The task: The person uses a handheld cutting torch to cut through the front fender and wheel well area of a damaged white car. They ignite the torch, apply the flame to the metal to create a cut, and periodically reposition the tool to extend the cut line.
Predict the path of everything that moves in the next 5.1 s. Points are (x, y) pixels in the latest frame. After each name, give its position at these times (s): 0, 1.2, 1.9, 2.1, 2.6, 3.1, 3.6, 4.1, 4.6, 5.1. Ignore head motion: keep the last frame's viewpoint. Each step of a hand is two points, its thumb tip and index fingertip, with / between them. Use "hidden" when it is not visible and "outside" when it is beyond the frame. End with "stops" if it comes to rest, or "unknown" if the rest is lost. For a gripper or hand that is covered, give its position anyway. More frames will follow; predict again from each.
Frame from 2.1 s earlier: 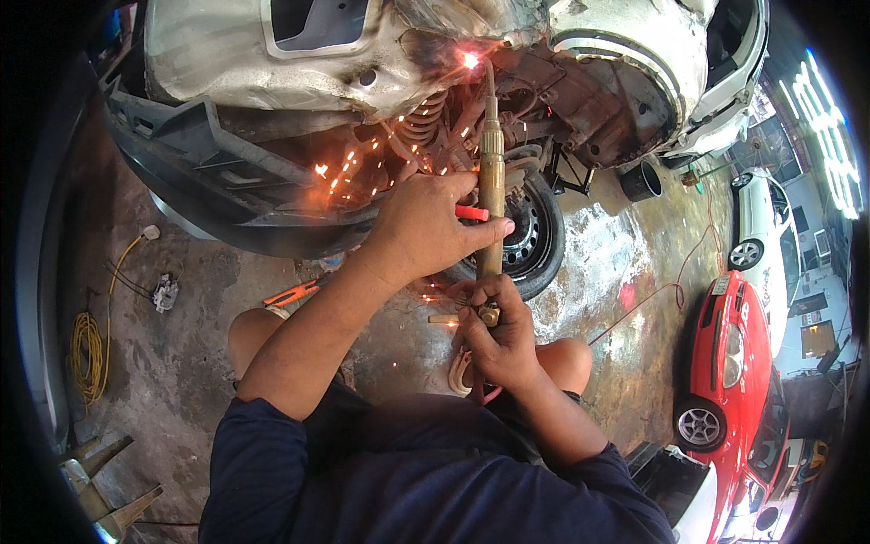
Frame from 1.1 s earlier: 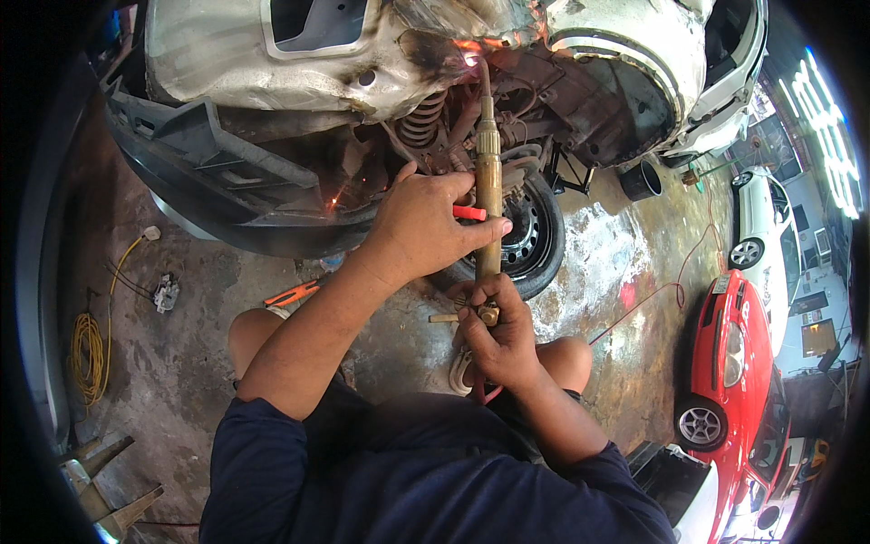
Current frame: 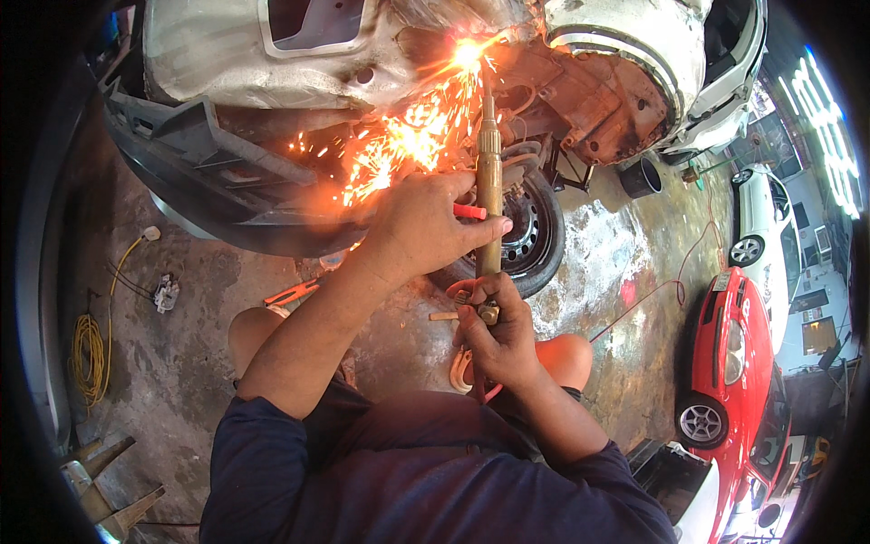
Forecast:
brass cutting torch: (488, 188) (487, 185) (546, 245) (548, 262) (560, 249) (575, 253) (583, 280) (566, 287) (555, 267) (552, 285)
red lighter: (469, 212) (461, 214) (363, 302) (361, 327) (371, 331) (238, 276) (279, 232) (303, 228) (197, 252) (94, 286)
dark floor mat: hidden hidden hidden hidden (310, 154) (310, 154) (310, 154) (310, 154) (274, 173) (150, 290)
left hand: (501, 231)/(478, 203) (499, 237)/(476, 193) (396, 304)/(391, 275) (382, 340)/(374, 317) (391, 342)/(387, 322) (248, 286)/(238, 276) (292, 235)/(286, 231) (306, 212)/(312, 214) (285, 230)/(286, 234) (106, 273)/(107, 281)
right hand: (464, 309)/(475, 302) (456, 307)/(473, 301) (510, 292)/(521, 292) (519, 302)/(526, 305) (524, 331)/(534, 329) (544, 320)/(554, 320) (548, 309)/(562, 311) (540, 317)/(550, 318) (531, 299)/(541, 300) (542, 299)/(548, 295)

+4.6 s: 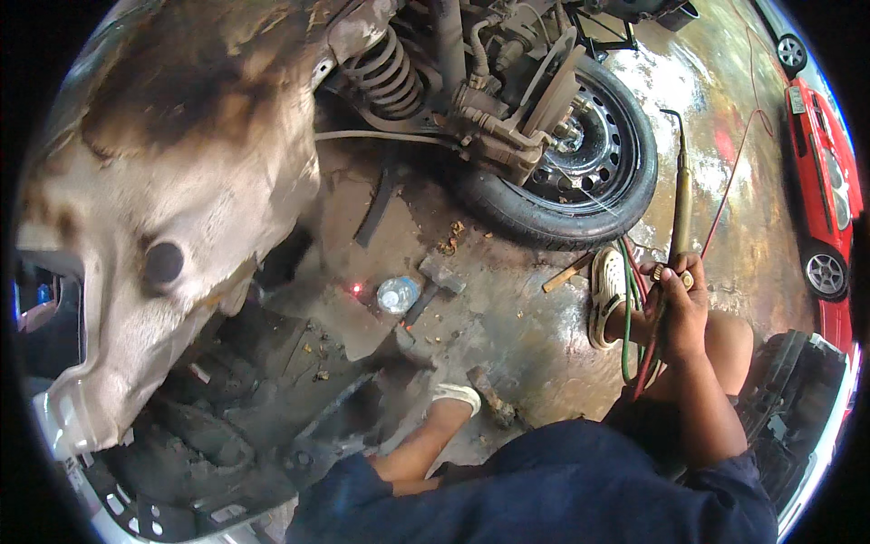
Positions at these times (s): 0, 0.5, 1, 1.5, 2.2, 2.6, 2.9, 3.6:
brass cutting torch: (681, 211) (682, 231) (721, 218) (715, 214) (696, 239) (647, 253) (632, 274) (634, 247)
red lighter: (275, 364) (215, 452) (202, 496) (191, 490) (289, 491) (327, 517) (370, 463) (401, 281)
dark floor mat: (279, 272) (258, 429) (247, 449) (237, 433) (255, 453) (262, 439) stops
left hand: (340, 289)/(343, 290) (216, 435)/(222, 439) (202, 494)/(202, 490) (192, 491)/(189, 486) (293, 489)/(289, 483) (326, 508)/(317, 505) (371, 472)/(357, 465) (387, 277)/(366, 273)
right hand: (665, 270)/(677, 266) (674, 256)/(678, 243) (695, 265)/(701, 256) (700, 256)/(705, 247) (677, 278)/(688, 269) (627, 320)/(642, 308) (612, 352)/(630, 339) (620, 336)/(636, 322)

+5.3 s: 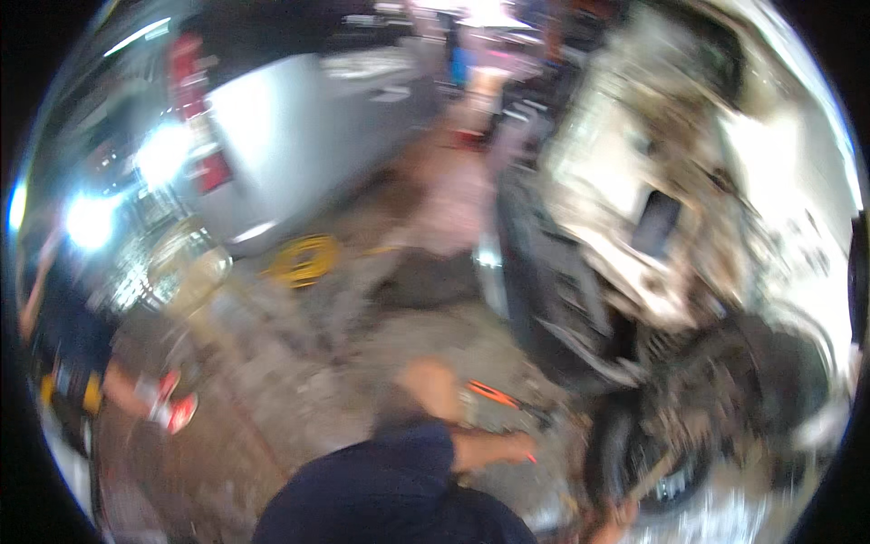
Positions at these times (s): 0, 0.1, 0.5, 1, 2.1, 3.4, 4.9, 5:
brass cutting torch: (652, 476) hidden hidden hidden (631, 418) stops
red lighter: (530, 457) (537, 455) (525, 448) (503, 435) (675, 311) (684, 305) (676, 303) (675, 306)
left hand: (517, 457)/(522, 454) (519, 456)/(525, 451) (454, 458)/(454, 451) (490, 442)/(490, 434) (673, 260)/(685, 312) (685, 261)/(691, 309) (682, 268)/(684, 304) (680, 273)/(682, 308)
right hand: (603, 510)/(610, 497) (632, 499)/(634, 489) (617, 470)/(625, 470) (621, 486)/(626, 480) (573, 476)/(585, 482) stops

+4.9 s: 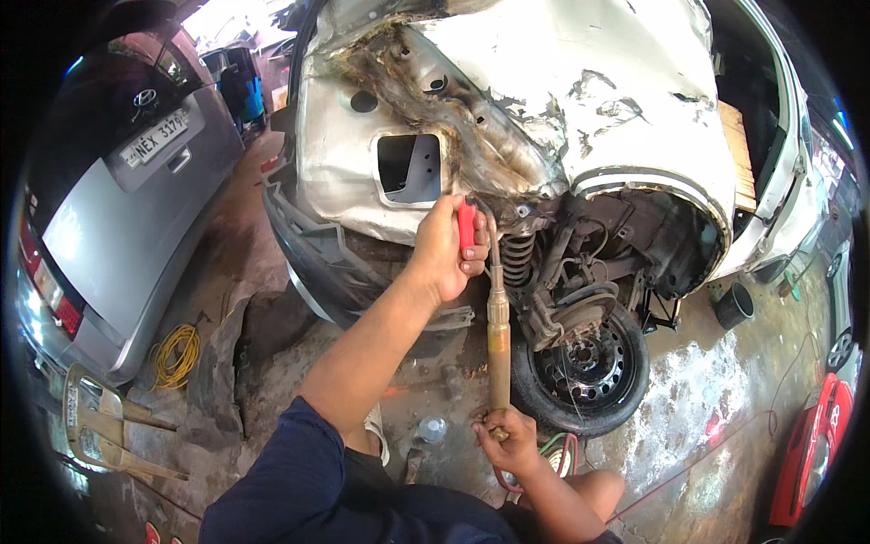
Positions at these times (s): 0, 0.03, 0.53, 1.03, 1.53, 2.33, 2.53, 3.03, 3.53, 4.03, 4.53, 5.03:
brass cutting torch: (499, 347) (501, 347) (498, 344) (526, 337) (503, 339) (506, 336) (514, 333) (509, 332) (507, 332) (499, 334) (489, 335) (504, 330)
left hand: (456, 190)/(474, 222) (457, 196)/(475, 227) (448, 177)/(474, 212) (449, 198)/(476, 239) (461, 186)/(479, 219) (459, 200)/(474, 226) (445, 193)/(472, 230) (450, 195)/(470, 228) (450, 204)/(468, 232) (451, 197)/(468, 222) (438, 181)/(461, 212) (447, 193)/(469, 228)
right hand: (474, 428)/(488, 425) (476, 426)/(490, 424) (477, 421)/(491, 421) (489, 414)/(506, 413) (479, 420)/(494, 420) (478, 419)/(493, 418) (481, 416)/(498, 414) (480, 414)/(495, 413) (476, 417)/(491, 414) (473, 419)/(487, 416) (470, 423)/(484, 419) (479, 414)/(493, 412)

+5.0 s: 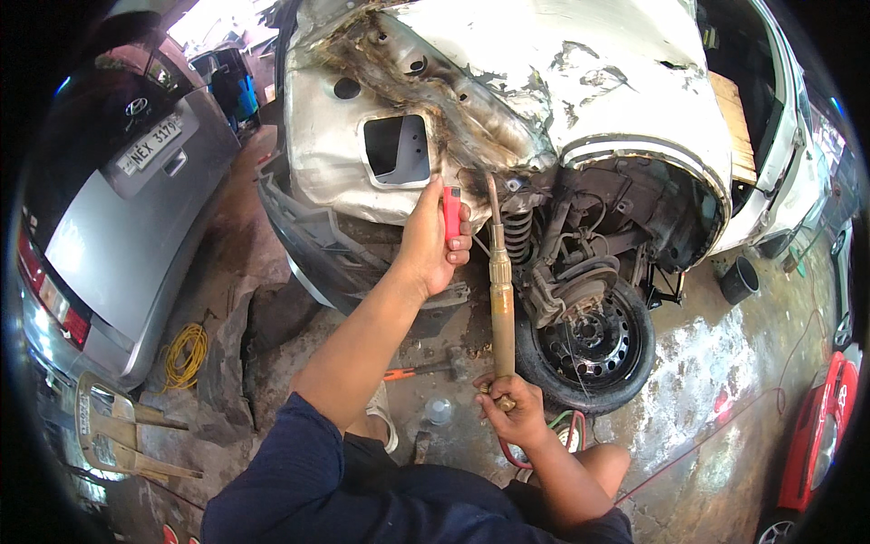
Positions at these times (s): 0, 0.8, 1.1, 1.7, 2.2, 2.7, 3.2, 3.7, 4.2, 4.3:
brass cutting torch: (502, 310) (522, 301) (522, 295) (509, 287) (511, 282) stops
red lighter: (451, 215) (496, 280) (501, 303) (495, 300) stops
left hand: (435, 175)/(459, 209) (518, 281)/(513, 292) (524, 321)/(524, 300) (513, 313)/(507, 296) (518, 307)/(505, 295) stops
right hand: (480, 396)/(494, 394) (491, 384)/(504, 384) (486, 379)/(500, 379) (474, 370)/(489, 365) (483, 361)/(496, 364) (475, 367)/(489, 365) stops

